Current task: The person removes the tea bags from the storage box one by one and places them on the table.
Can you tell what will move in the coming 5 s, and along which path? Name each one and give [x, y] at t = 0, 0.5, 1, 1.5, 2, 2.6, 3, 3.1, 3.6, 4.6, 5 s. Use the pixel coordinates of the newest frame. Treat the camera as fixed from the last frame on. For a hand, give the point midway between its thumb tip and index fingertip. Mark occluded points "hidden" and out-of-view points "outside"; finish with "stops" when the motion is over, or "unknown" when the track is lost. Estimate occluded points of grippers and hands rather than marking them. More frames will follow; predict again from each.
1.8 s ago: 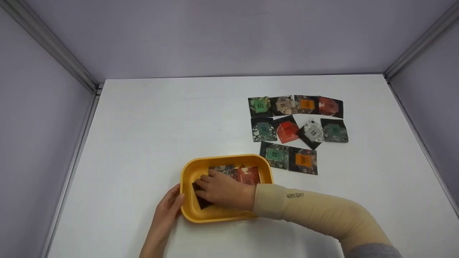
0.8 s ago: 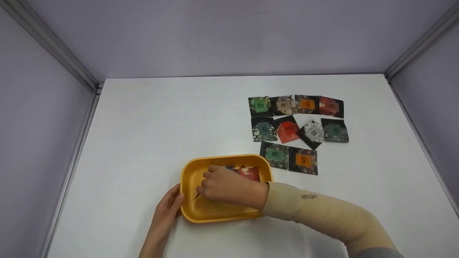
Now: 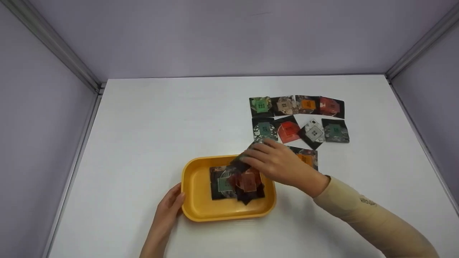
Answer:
dark green tea bag: [244, 161] [294, 133] [326, 124] [355, 116] stops
right hand: [248, 160] [295, 133] [332, 120] [363, 116] [352, 120] [349, 117] [332, 116] [326, 119] [295, 136] [246, 183] [243, 187]

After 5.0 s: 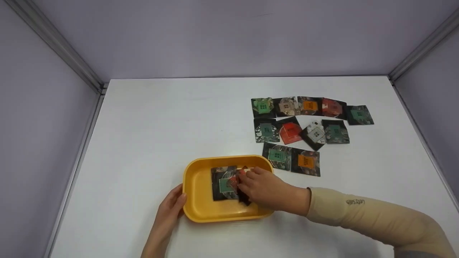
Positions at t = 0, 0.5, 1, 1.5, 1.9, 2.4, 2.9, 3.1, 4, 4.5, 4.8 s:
red tea bag: [247, 182] [245, 183] [244, 183] [243, 181] [267, 167] [310, 145] [354, 137] [358, 132] [361, 138] stops
right hand: [244, 188] [247, 187] [245, 185] [249, 183] [272, 165] [317, 147] [357, 137] [368, 133] [360, 145] [346, 147] [328, 150]

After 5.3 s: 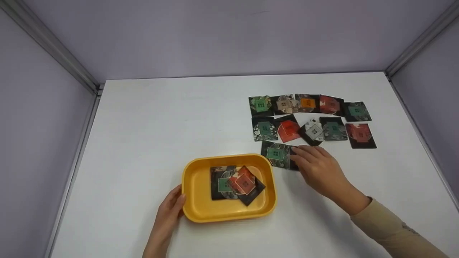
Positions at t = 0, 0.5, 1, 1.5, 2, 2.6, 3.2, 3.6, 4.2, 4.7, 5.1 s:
red tea bag: [246, 186] [246, 186] [244, 184] [245, 185] [245, 185] [239, 184] [251, 187] [268, 176] [304, 163] [321, 154] [324, 156]
right hand: [292, 160] [256, 179] [242, 186] [241, 185] [244, 186] [240, 188] [250, 188] [269, 177] [305, 162] [328, 155] [328, 158]

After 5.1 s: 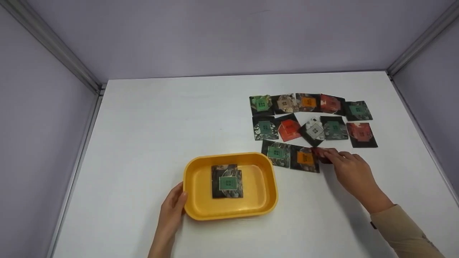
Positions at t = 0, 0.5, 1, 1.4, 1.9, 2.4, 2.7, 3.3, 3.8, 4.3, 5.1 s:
right hand: [329, 157] [326, 163] [320, 165] [305, 168] [276, 175] [247, 187] [237, 191] [224, 183] [223, 183] [219, 188] [225, 200]

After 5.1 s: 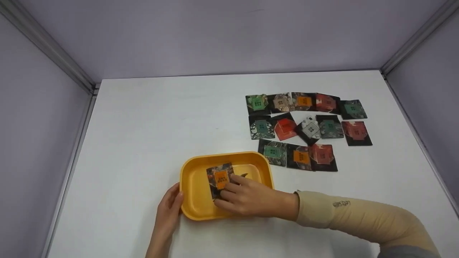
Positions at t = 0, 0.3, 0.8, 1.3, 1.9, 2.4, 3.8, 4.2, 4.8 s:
green tea bag: [232, 188] [245, 188] [276, 178] [312, 167] [338, 158] [346, 152] [345, 157] stops
right hand: [222, 200] [240, 199] [279, 188] [315, 169] [343, 160] [351, 153] [342, 165] [322, 162] [275, 173]

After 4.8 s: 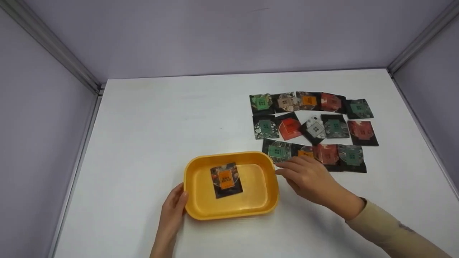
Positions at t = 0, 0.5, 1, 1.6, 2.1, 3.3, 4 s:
orange tea bag: [227, 180] [227, 180] [225, 181] [223, 181] [219, 180] [285, 173] [362, 155]
right hand: [279, 173] [237, 172] [222, 178] [225, 181] [224, 184] [287, 171] [367, 154]

